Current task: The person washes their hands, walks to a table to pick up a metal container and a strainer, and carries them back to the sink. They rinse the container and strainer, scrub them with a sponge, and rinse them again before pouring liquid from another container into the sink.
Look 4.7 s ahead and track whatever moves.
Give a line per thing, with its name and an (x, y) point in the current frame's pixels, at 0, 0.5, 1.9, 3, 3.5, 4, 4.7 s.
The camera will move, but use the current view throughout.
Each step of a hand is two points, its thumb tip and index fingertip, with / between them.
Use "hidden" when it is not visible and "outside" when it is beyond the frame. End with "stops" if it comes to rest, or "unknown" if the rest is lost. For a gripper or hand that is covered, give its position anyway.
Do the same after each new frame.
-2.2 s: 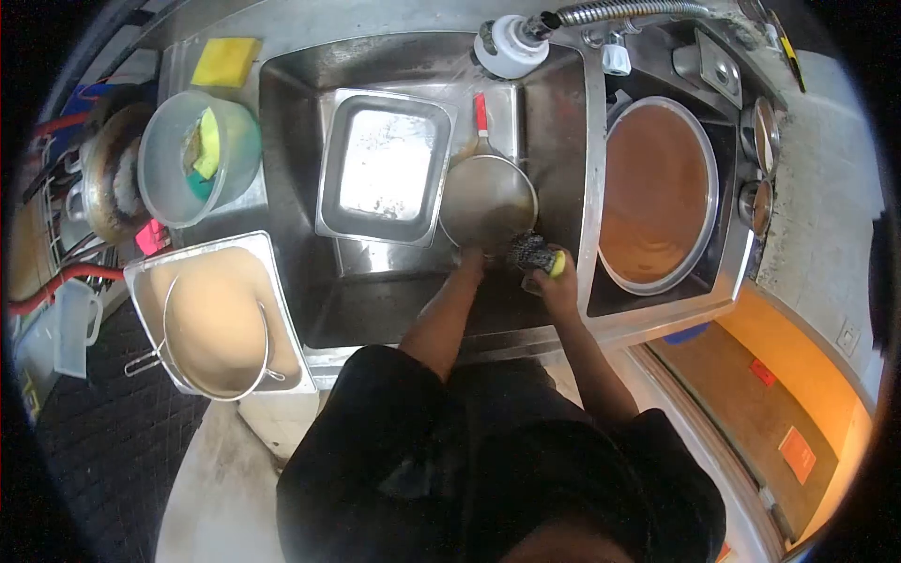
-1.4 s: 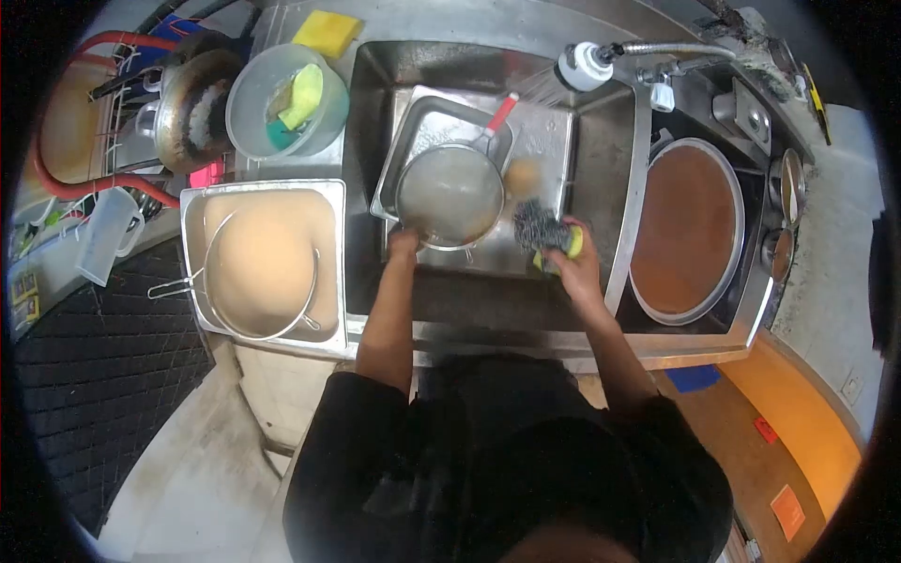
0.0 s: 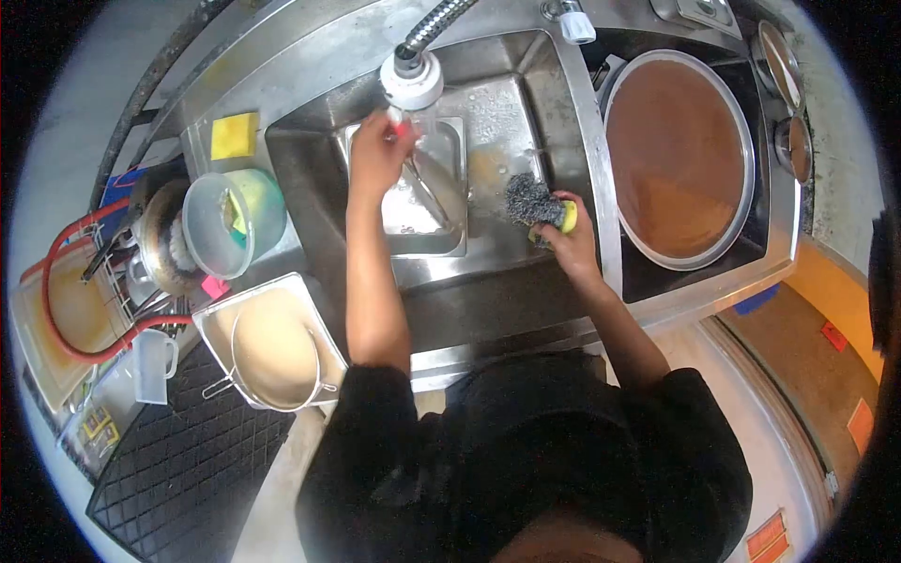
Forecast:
red-handled mesh strainer: (422, 194) (401, 215) (400, 176) (410, 204) (410, 193) (408, 180) (461, 179)
steel scourer with yellow sponge: (539, 205) (492, 217) (395, 220) (398, 245) (395, 230) (441, 218) (444, 140)
left hand: (414, 135)/(407, 133) (395, 287)/(389, 276) (379, 275)/(389, 258) (374, 286)/(408, 303) (379, 273)/(406, 287) (411, 255)/(422, 255) (445, 295)/(449, 319)
right hand: (540, 227)/(553, 198) (498, 235)/(509, 206) (402, 241)/(402, 221) (397, 268)/(399, 252) (401, 248)/(404, 231) (442, 228)/(450, 209) (433, 129)/(453, 118)

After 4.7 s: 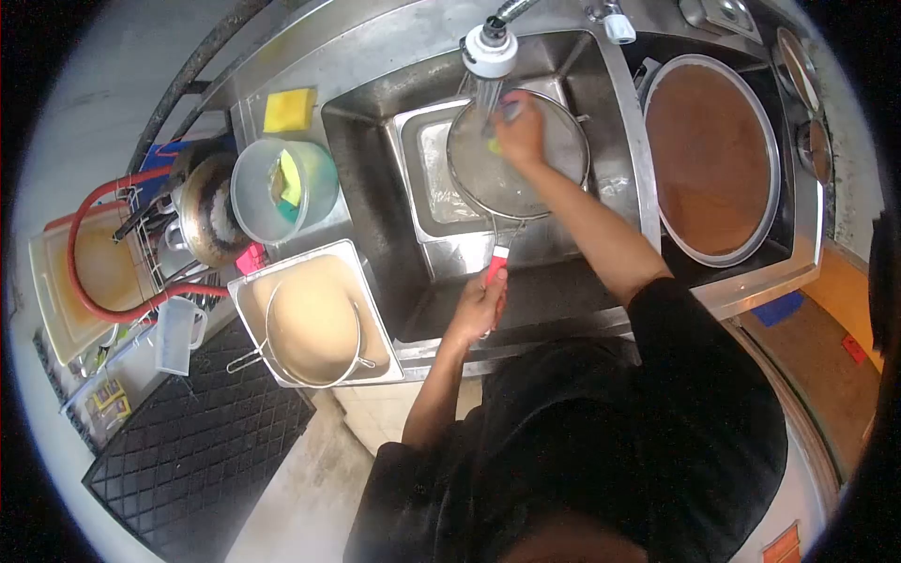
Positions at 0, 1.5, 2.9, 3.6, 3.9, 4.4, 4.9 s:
red-handled mesh strainer: (517, 158) (460, 151) (478, 182) (487, 185) (469, 162) (514, 174) (537, 148)
steel scourer with yellow sponge: (500, 124) (498, 207) (489, 158) (485, 163) (508, 196) (582, 172) (545, 196)
left hand: (498, 268)/(499, 293) (472, 273)/(465, 280) (483, 305)/(475, 307) (479, 307)/(468, 305) (465, 286)/(452, 286) (512, 270)/(505, 267) (493, 238)/(479, 236)
right hand: (490, 113)/(508, 105) (495, 206)/(492, 191) (469, 155)/(469, 139) (497, 175)/(489, 163) (512, 192)/(507, 184) (586, 162)/(591, 144) (541, 184)/(547, 164)

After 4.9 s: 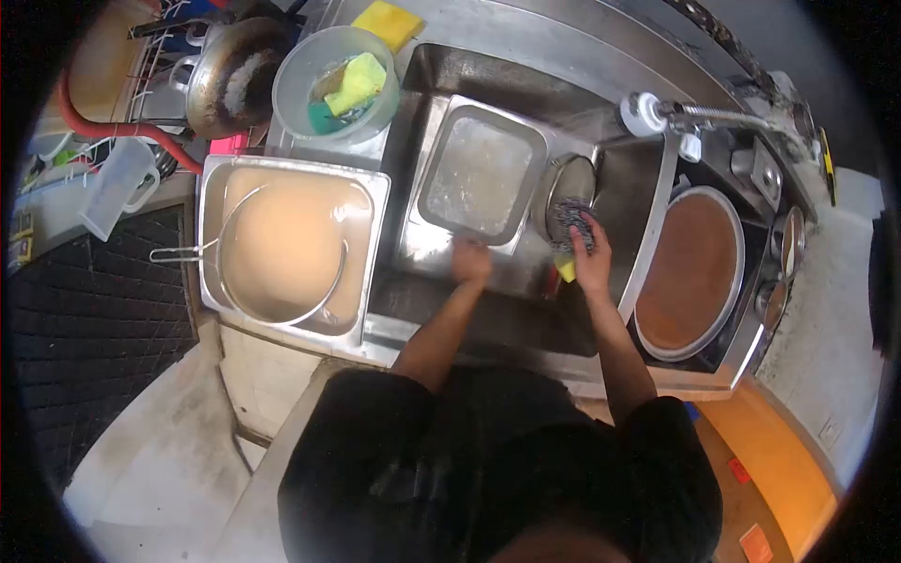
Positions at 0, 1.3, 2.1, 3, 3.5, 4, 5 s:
rectangular steel pan: (481, 175) (478, 165) (486, 171) (483, 176) (486, 177) (491, 175) (460, 200)
steel scourer with yellow sponge: (570, 236) (465, 141) (463, 224) (433, 169) (478, 104) (501, 230) (503, 248)
left hand: (486, 250)/(472, 242) (426, 199)/(409, 198) (427, 203)/(414, 207) (467, 229)/(441, 232) (471, 230)/(449, 238) (474, 214)/(458, 186) (463, 252)/(454, 246)
right hand: (574, 225)/(584, 213) (471, 128)/(483, 131) (456, 225)/(462, 218) (444, 167)/(439, 159) (476, 120)/(475, 108) (503, 229)/(508, 215) (505, 236)/(507, 229)

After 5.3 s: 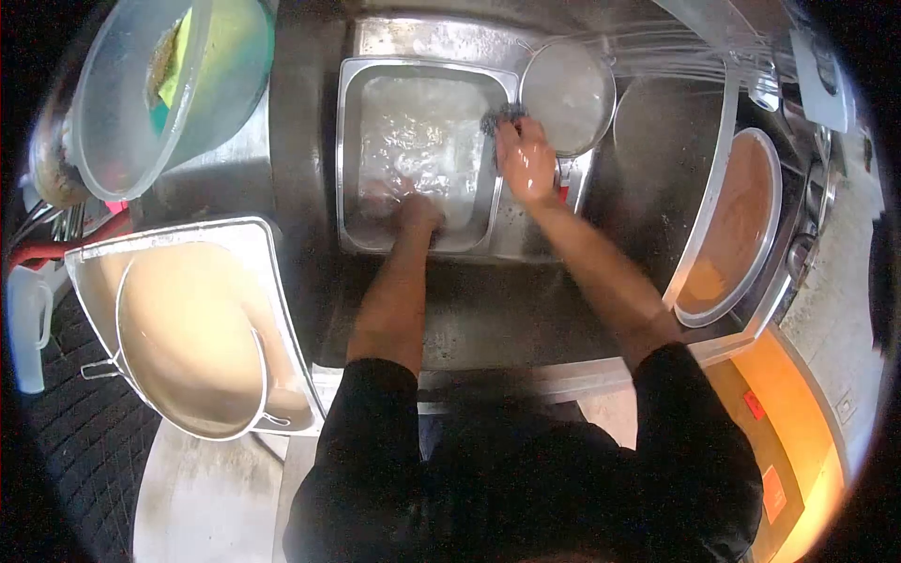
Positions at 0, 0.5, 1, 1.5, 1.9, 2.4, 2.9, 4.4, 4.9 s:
rectangular steel pan: (425, 158) (427, 155) (431, 159) (426, 156) (425, 155) (423, 160) (429, 155) (593, 355) (654, 411)
steel scourer with yellow sponge: (505, 122) (437, 55) (430, 96) (431, 108) (450, 142) (431, 121) (428, 198) (545, 440) (608, 499)
left hand: (441, 215)/(424, 207) (444, 225)/(423, 208) (442, 221)/(429, 214) (448, 209)/(426, 193) (426, 221)/(380, 199) (448, 256)/(434, 224) (437, 250)/(429, 245) (585, 378)/(554, 340) (627, 504)/(622, 370)
right hand: (498, 149)/(505, 142) (424, 73)/(425, 61) (420, 95)/(434, 82) (409, 122)/(432, 104) (429, 177)/(439, 139) (428, 151)/(435, 118) (424, 212)/(437, 208) (528, 440)/(554, 438) (601, 496)/(640, 500)

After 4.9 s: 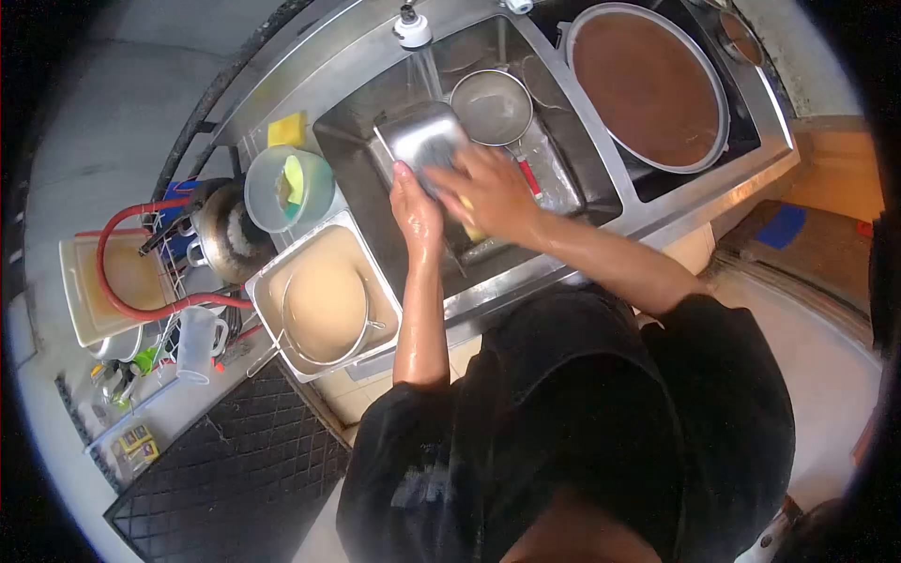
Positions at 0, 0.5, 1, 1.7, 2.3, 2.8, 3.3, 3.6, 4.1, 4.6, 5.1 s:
rectangular steel pan: (425, 152) (421, 174) (412, 168) (541, 137) (553, 130) (555, 145) (536, 122) (573, 134) (615, 117) (544, 122) (490, 151)
steel scourer with yellow sponge: (455, 197) (514, 180) (543, 173) (611, 163) (564, 156) (573, 52) (547, 70) (531, 81) (595, 81) (652, 181) (640, 118)
left hand: (388, 161)/(416, 154) (359, 193)/(385, 176) (303, 247)/(322, 216) (457, 153)/(476, 147) (488, 145)/(512, 136) (503, 144)/(508, 138) (511, 137)/(518, 136) (508, 91)/(512, 90) (535, 56)/(551, 75) (454, 151)/(468, 150) (476, 156)/(470, 162)
right hand: (445, 195)/(433, 172) (497, 197)/(509, 169) (550, 124)/(545, 119) (596, 167)/(608, 138) (569, 155)/(572, 131) (560, 53)/(564, 41) (463, 85)/(465, 82) (527, 66)/(531, 62) (592, 46)/(598, 41) (639, 146)/(636, 152) (631, 87)/(625, 93)

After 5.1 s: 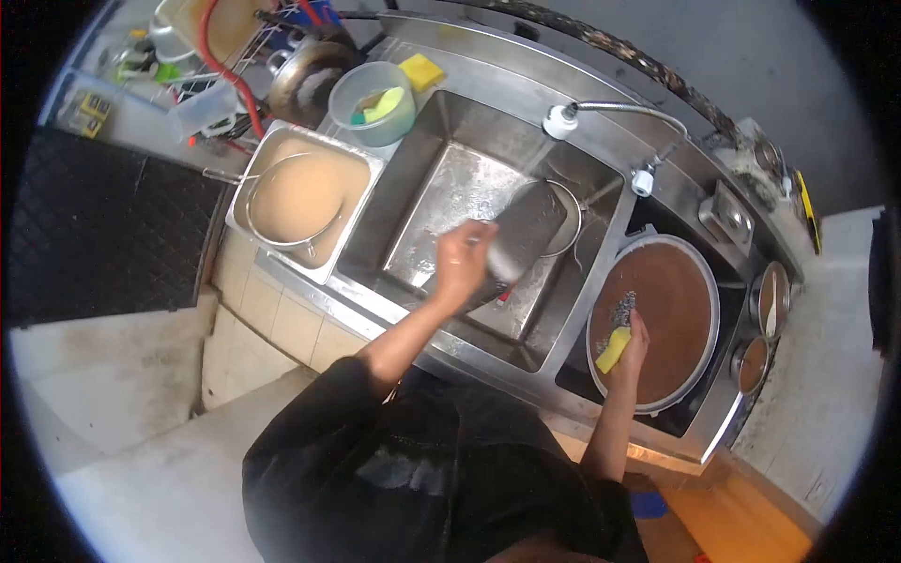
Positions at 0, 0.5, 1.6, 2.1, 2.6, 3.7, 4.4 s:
rectangular steel pan: (507, 242) (459, 228) stops
steel scourer with yellow sponge: (617, 334) (563, 314) (534, 250) (558, 290) (582, 298) (486, 238) (527, 237)
wire-handled mesh strainer: (294, 200) (294, 200) (301, 205) (306, 201) (527, 209) (539, 211) (544, 209)
left hand: (493, 235)/(486, 233) (485, 286)/(489, 275) (219, 182)/(217, 174) (171, 213)/(148, 208) (464, 245)/(456, 245) (469, 224)/(465, 235) (484, 214)/(479, 224)
right hand: (635, 310)/(627, 309) (574, 286)/(571, 287) (553, 227)/(537, 223) (580, 273)/(565, 265) (602, 283)/(587, 273) (497, 218)/(500, 221) (528, 219)/(529, 225)

